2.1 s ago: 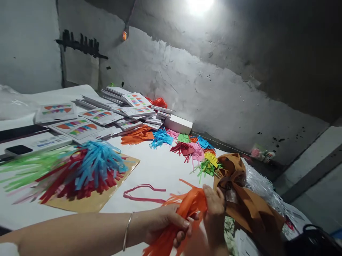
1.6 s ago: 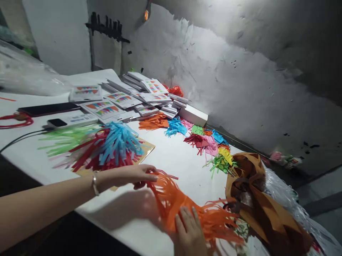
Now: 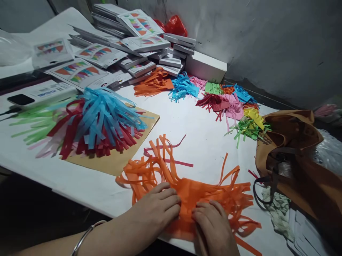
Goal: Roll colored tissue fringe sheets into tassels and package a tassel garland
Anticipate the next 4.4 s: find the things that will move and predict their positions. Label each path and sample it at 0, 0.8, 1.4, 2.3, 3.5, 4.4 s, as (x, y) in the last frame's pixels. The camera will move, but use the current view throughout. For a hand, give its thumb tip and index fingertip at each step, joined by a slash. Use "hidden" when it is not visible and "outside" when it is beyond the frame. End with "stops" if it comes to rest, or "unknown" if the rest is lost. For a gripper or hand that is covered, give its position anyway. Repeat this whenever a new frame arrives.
orange tissue fringe tassel: (186, 203) (185, 195) (184, 198) (186, 193) (185, 195) (191, 199)
left hand: (175, 211)/(178, 217) (174, 180)/(173, 187) (177, 195)/(174, 200) (180, 191)/(180, 194) (179, 193)/(178, 198) (184, 194)/(180, 196)
right hand: (202, 219)/(192, 217) (196, 209)/(186, 200) (197, 208)/(190, 203) (191, 199)/(185, 195) (191, 200)/(183, 199) (198, 204)/(193, 201)

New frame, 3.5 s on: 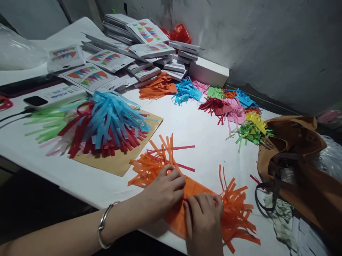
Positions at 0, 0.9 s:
orange tissue fringe tassel: (186, 198) (192, 202)
right hand: (192, 203)/(184, 201) (199, 207)/(194, 205)

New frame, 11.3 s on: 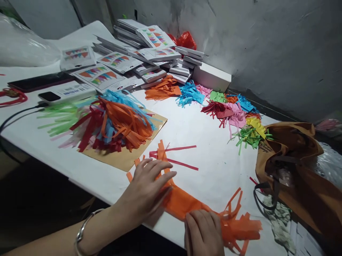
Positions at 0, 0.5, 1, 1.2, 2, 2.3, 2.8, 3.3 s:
orange tissue fringe tassel: (183, 203) (187, 206) (187, 203) (185, 208) (187, 212) (185, 211) (188, 213) (188, 216)
left hand: (169, 188)/(178, 183) (175, 196)/(173, 204) (179, 193)/(178, 195) (180, 203)/(180, 209) (180, 203)/(179, 209) (181, 207)/(178, 214) (178, 203)/(177, 211) (181, 210)/(178, 215)
right hand: (193, 223)/(185, 218) (198, 217)/(194, 221) (194, 213)/(190, 211) (188, 215)/(185, 211) (198, 219)/(191, 213) (188, 216)/(183, 214) (203, 219)/(197, 218) (195, 220)/(188, 214)

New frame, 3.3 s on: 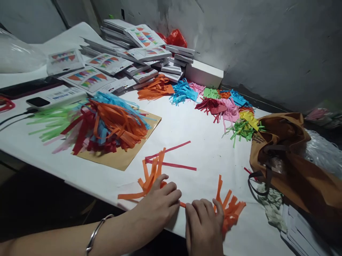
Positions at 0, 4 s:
orange tissue fringe tassel: (183, 205) (220, 242)
left hand: (178, 203)/(176, 207) (243, 217)/(230, 210)
right hand: (192, 210)/(185, 205) (234, 220)/(220, 226)

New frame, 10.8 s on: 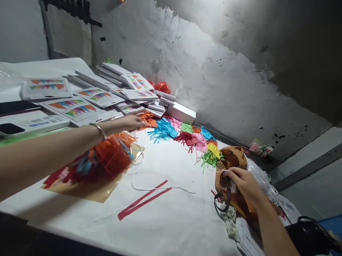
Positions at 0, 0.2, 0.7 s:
thin white string: (158, 186) (175, 169) (174, 175)
left hand: (152, 123)/(146, 128) (181, 156)/(177, 157) (165, 174)/(162, 180)
right hand: (228, 172)/(226, 178) (185, 168)/(185, 177) (214, 186)/(215, 187)

